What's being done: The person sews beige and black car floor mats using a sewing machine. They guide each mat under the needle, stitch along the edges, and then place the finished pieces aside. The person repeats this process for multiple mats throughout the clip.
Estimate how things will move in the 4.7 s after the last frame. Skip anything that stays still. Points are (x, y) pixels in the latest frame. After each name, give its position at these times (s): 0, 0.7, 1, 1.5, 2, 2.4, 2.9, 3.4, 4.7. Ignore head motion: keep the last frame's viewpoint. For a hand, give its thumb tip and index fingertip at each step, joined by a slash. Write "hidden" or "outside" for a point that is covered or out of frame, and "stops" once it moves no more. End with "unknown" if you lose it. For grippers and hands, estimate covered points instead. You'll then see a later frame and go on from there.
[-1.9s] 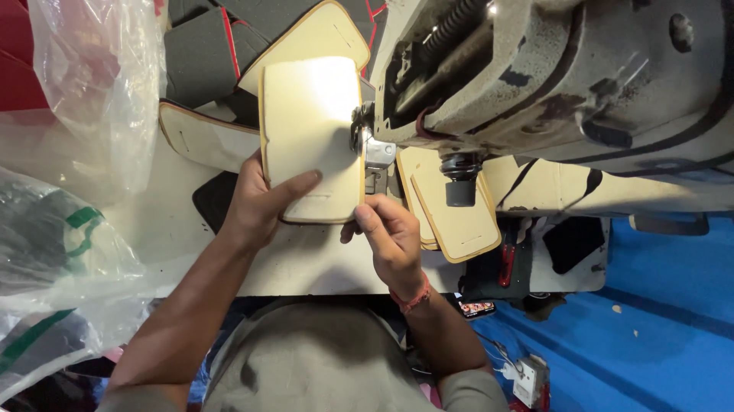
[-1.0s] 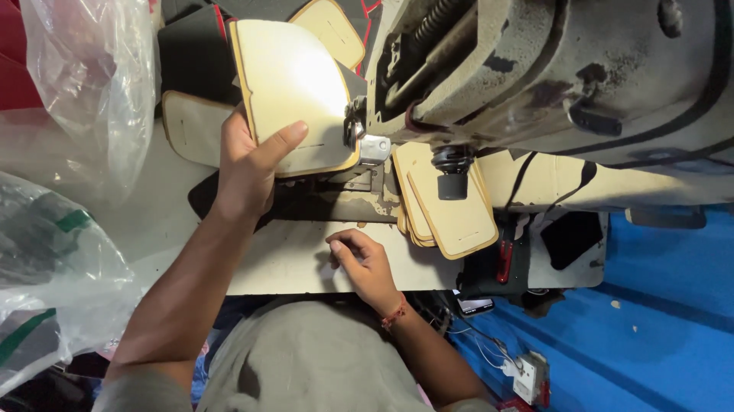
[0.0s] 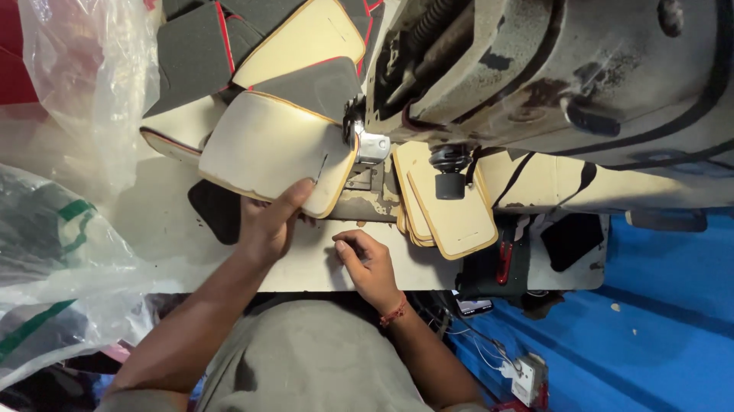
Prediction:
beige mat panel with dark backing: (279, 152) (286, 152) (284, 143) (281, 136) (288, 179) (300, 193) (291, 171) (304, 184) (308, 163)
left hand: (307, 188)/(302, 170) (324, 171)/(317, 154) (327, 161)/(326, 154) (303, 150)/(320, 154) (318, 181)/(357, 206) (332, 186)/(376, 194) (375, 256)/(366, 243) (291, 186)/(272, 138) (305, 199)/(275, 147)
right hand: (339, 246)/(335, 243) (338, 246)/(334, 242) (338, 247)/(335, 243) (336, 246)/(334, 241) (334, 259)/(335, 244) (339, 242)/(338, 230) (333, 247)/(334, 239) (340, 255)/(325, 241) (357, 225)/(340, 232)

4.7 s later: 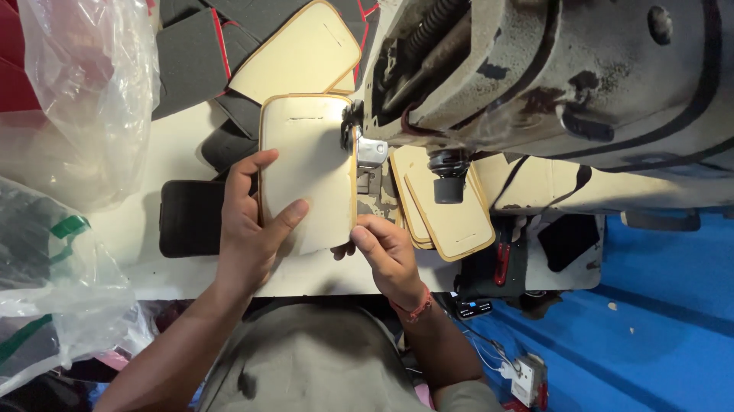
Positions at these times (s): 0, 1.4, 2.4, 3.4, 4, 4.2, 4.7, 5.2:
beige mat panel with dark backing: (307, 172) (303, 109) (323, 116) stops
stack of black fabric pieces: hidden hidden hidden outside outside outside (8, 286) (13, 312)
clear plastic bag with green print: (63, 288) (63, 288) (63, 288) outside outside outside outside outside
left hand: (305, 208)/(276, 157) (304, 142)/(268, 87) (292, 205)/(269, 167) outside outside outside outside outside
right hand: (357, 232)/(340, 240) (577, 216)/(613, 215) (326, 256)/(327, 240) outside (19, 312)/outside (27, 305)/outside (11, 290)/outside (106, 280)/(30, 242)

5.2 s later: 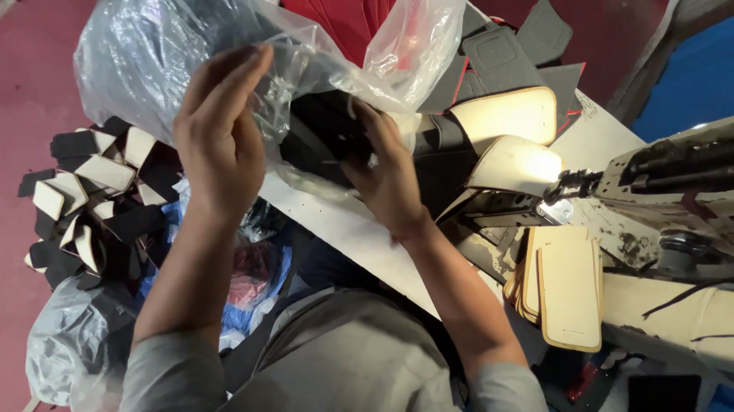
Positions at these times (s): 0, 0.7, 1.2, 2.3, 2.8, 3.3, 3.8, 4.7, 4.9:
stack of black fabric pieces: (327, 135) (437, 192) (490, 264) (486, 280) (495, 274) (503, 271) (511, 278) (504, 274) (578, 232)
single black fabric piece: hidden hidden hidden hidden (485, 306) (489, 317) (562, 363) (478, 269) (479, 293)
clear plastic bag with green print: (206, 69) (425, 164) stops
left hand: (239, 81)/(268, 50) (417, 302)/(384, 183) (446, 275)/(449, 224) (446, 267)/(453, 223) (450, 257)/(459, 233) (466, 252)/(472, 235) (469, 246)/(478, 237) (464, 255)/(475, 214) (477, 281)/(500, 229)
right hand: (347, 160)/(358, 104) (408, 265)/(441, 241) (485, 291)/(532, 270) (492, 309)/(496, 301) (506, 320)/(511, 319) (513, 338)/(515, 336) (530, 379)/(572, 393) (485, 278)/(495, 285) (493, 317)/(508, 309)

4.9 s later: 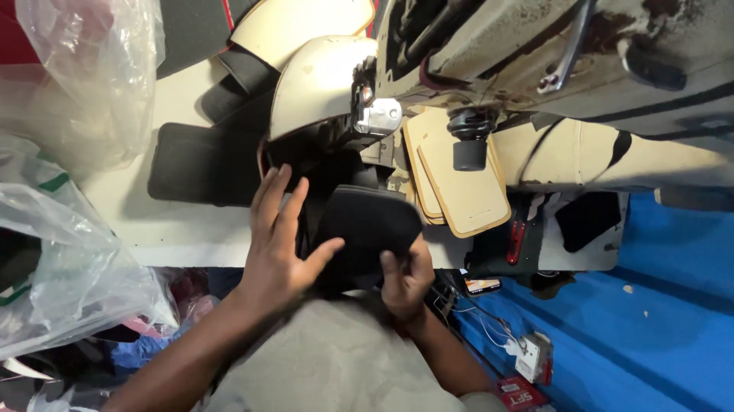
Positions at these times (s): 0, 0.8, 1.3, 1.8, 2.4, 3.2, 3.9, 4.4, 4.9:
beige mat panel with tan edge: (463, 188) (461, 179) (485, 204) (341, 227) (332, 234) (322, 230) (327, 211) (320, 198) (321, 190)
single black fabric piece: (365, 235) (350, 224) (341, 222) (324, 174) (322, 180) (321, 175) hidden hidden hidden
left hand: (338, 241)/(311, 185) (338, 215)/(349, 192) (329, 210)/(342, 190) (295, 202)/(328, 191) (319, 219)/(324, 205) (306, 205)/(310, 198) (321, 191)/(313, 179) (318, 158)/(311, 148) (316, 148)/(311, 147)
right hand: (388, 249)/(401, 230) (435, 196)/(496, 157) (498, 216)/(504, 199) (374, 243)/(386, 222) (382, 219)/(387, 194) (372, 199)/(355, 190) (375, 188)/(363, 201) (372, 167)/(364, 191) (489, 196)/(495, 189)

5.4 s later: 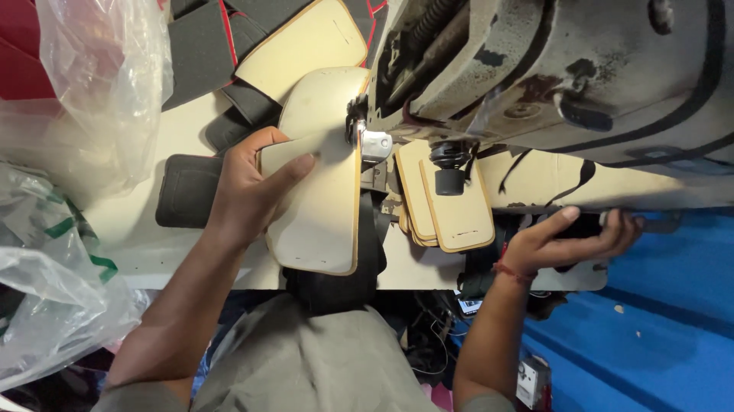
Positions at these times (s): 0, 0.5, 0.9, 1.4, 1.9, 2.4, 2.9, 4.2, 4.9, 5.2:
beige mat panel with tan edge: (314, 203) (310, 196) (316, 194) (314, 189) (316, 191) (315, 191) (312, 196) (315, 183) (313, 137) (311, 119)
left hand: (309, 159)/(305, 154) (309, 153)/(308, 150) (312, 151)/(313, 145) (312, 151)/(312, 144) (312, 154)/(310, 152) (307, 154)/(308, 146) (308, 207)/(304, 183) (311, 226)/(304, 187) (311, 190)/(304, 150) (313, 174)/(305, 133)
right hand: (582, 212)/(620, 209) (560, 323)/(596, 304) unknown

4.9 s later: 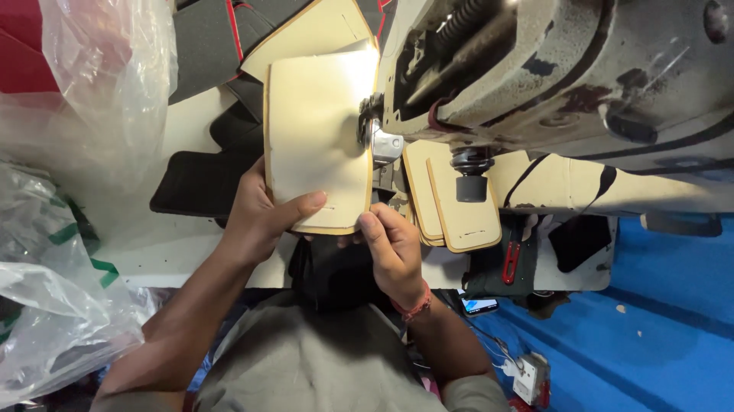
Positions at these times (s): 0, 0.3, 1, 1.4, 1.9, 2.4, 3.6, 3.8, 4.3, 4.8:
beige mat panel with tan edge: (320, 143) (319, 125) (314, 86) (293, 83) (271, 102) (273, 143) (280, 155) (278, 147) (278, 129) (274, 147)
left hand: (318, 197)/(310, 156) (320, 181)/(312, 138) (315, 136)/(311, 101) (313, 132)/(307, 111) (306, 153)/(316, 144) (310, 183)/(301, 156) (329, 170)/(318, 155) (331, 160)/(319, 150) (326, 135)/(323, 130) (303, 159)/(332, 161)
right hand: (365, 218)/(350, 231) (367, 201)/(351, 215) (362, 189)/(345, 192) (342, 231)/(331, 234) (337, 244)/(328, 249) (333, 251)/(328, 253) stops

